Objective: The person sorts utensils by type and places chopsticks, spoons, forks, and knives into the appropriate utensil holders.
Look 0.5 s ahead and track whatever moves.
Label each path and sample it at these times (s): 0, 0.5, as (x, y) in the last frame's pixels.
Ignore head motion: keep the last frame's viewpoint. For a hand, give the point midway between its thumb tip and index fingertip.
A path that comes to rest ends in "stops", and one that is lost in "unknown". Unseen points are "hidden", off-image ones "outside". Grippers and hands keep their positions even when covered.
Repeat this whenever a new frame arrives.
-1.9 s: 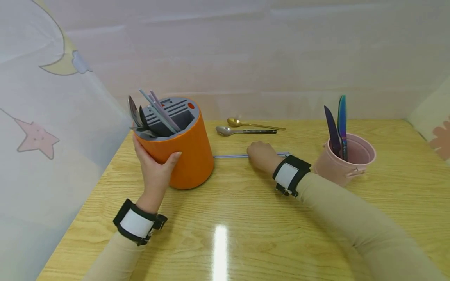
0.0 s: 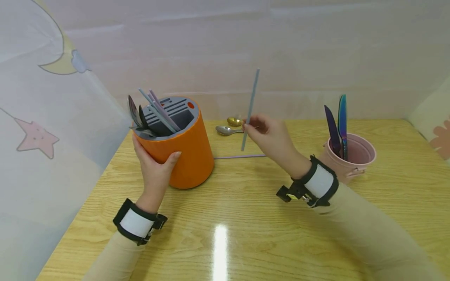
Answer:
light blue chopstick: (250, 110) (262, 69)
right hand: (248, 125) (234, 89)

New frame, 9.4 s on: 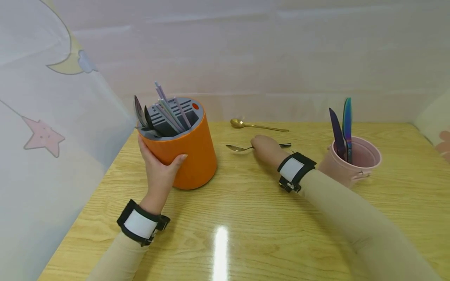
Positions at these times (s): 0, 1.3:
silver spoon: (257, 147) (217, 116)
right hand: (260, 148) (217, 126)

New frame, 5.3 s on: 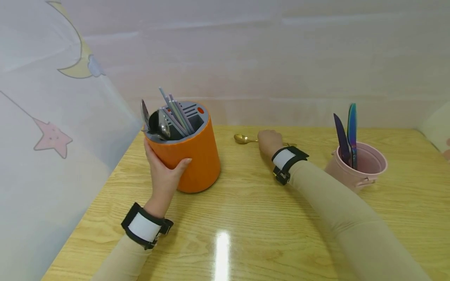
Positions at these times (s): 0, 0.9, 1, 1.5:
gold spoon: hidden (259, 145) (257, 143) (244, 141)

